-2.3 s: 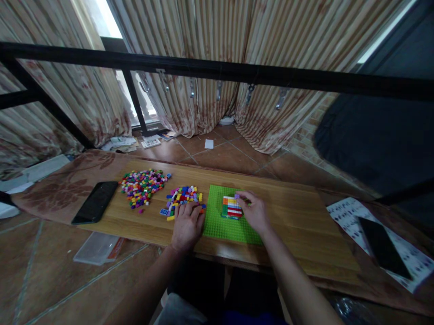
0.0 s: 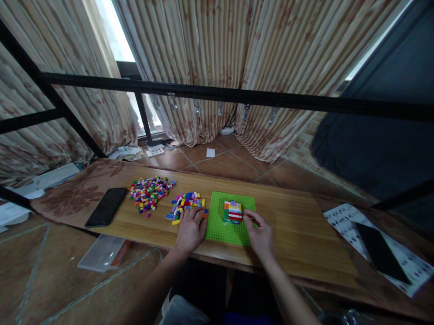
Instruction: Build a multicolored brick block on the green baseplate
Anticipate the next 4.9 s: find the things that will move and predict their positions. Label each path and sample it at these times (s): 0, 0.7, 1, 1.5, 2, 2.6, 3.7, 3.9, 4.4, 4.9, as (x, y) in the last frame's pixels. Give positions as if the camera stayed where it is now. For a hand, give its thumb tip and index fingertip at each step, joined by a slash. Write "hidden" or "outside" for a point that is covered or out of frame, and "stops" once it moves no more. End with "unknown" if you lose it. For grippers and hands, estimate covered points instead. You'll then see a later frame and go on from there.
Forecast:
lime green brick: hidden (199, 220) (199, 220) (199, 220) (216, 231) (246, 207) (239, 204) stops
left hand: (206, 219)/(207, 213) (177, 218)/(175, 205) (169, 215)/(168, 204) (169, 214)/(171, 206) (170, 214)/(172, 206) (171, 213)/(173, 206) (229, 207)/(236, 201) (231, 213)/(241, 206) (233, 212)/(239, 206) (226, 211)/(237, 204)
right hand: (246, 216)/(244, 212) (249, 229)/(246, 225) (230, 239)/(224, 233) (201, 224)/(193, 217) (217, 236)/(213, 229) (248, 212)/(245, 206) (239, 206)/(236, 203) (239, 207)/(236, 202) (237, 207)/(236, 202) (252, 208)/(250, 200)

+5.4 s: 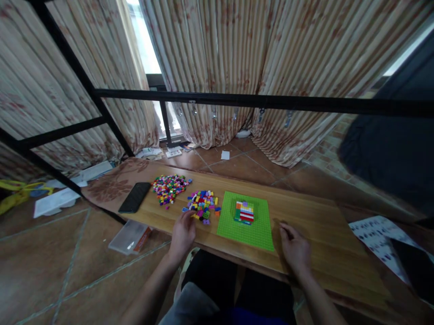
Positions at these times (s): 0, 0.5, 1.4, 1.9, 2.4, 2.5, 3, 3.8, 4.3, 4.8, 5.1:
pink brick: hidden hidden hidden hidden hidden hidden hidden hidden hidden (193, 209) (203, 207)
left hand: (194, 220)/(198, 213) (197, 222)/(200, 215) (203, 211)/(202, 213) (196, 208)/(197, 210) (198, 215)/(199, 214) (198, 215)/(199, 214) (196, 209)/(197, 211) (188, 206)/(190, 203) (194, 210)/(195, 208) (196, 208)/(193, 207) (204, 208)/(203, 205)

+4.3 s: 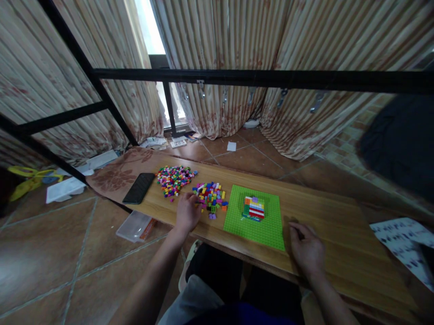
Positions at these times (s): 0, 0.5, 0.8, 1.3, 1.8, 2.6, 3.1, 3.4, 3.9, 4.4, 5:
pink brick: hidden (199, 203) (209, 200) (235, 196) (249, 196) stops
left hand: (200, 203)/(201, 202) (202, 201)/(199, 200) (210, 202)/(210, 199) (238, 197)/(243, 198) (246, 196)/(256, 191) (249, 198)/(255, 199) stops

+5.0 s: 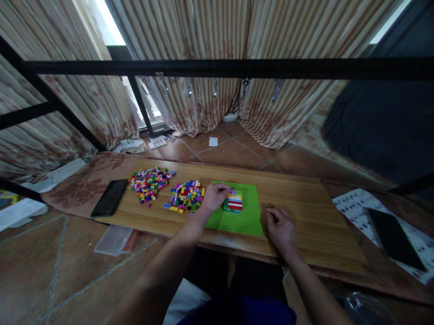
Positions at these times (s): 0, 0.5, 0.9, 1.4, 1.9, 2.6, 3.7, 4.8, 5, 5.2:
pink brick: hidden hidden hidden hidden hidden hidden hidden (190, 198) (212, 197) (227, 194)
left hand: (228, 191)/(232, 190) (228, 191)/(233, 191) (228, 191)/(233, 189) (206, 210)/(210, 206) (191, 221)/(191, 215) (181, 215)/(185, 207) (186, 206)/(185, 209) (192, 202)/(195, 202) (211, 200)/(216, 198) (225, 196)/(230, 194)

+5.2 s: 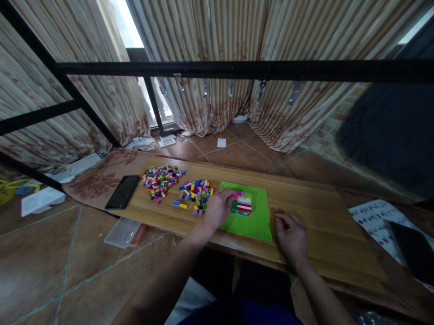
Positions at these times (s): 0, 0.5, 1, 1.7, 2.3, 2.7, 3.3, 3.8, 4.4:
left hand: (234, 197)/(240, 196) (237, 197)/(243, 197) (237, 195)/(241, 195) (237, 200)/(240, 195) (236, 201)/(239, 195) (235, 202)/(238, 195) (232, 196)/(233, 188) (237, 194)/(242, 194) (209, 211)/(214, 204)

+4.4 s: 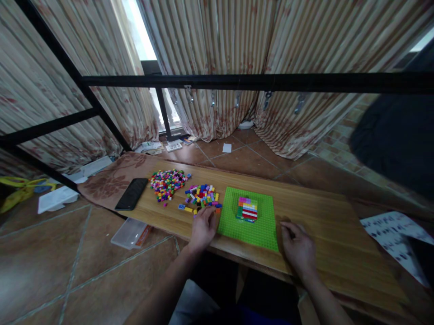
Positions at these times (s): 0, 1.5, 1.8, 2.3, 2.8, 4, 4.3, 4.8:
long yellow brick: (189, 209) (189, 209) (189, 209) (186, 209) (187, 208) (238, 204) stops
left hand: (215, 216)/(220, 209) (209, 212)/(216, 206) (214, 210)/(218, 207) (184, 212)/(186, 207) (185, 209)/(186, 207) (241, 202)/(247, 202) (240, 202)/(246, 203) (240, 202)/(244, 203)

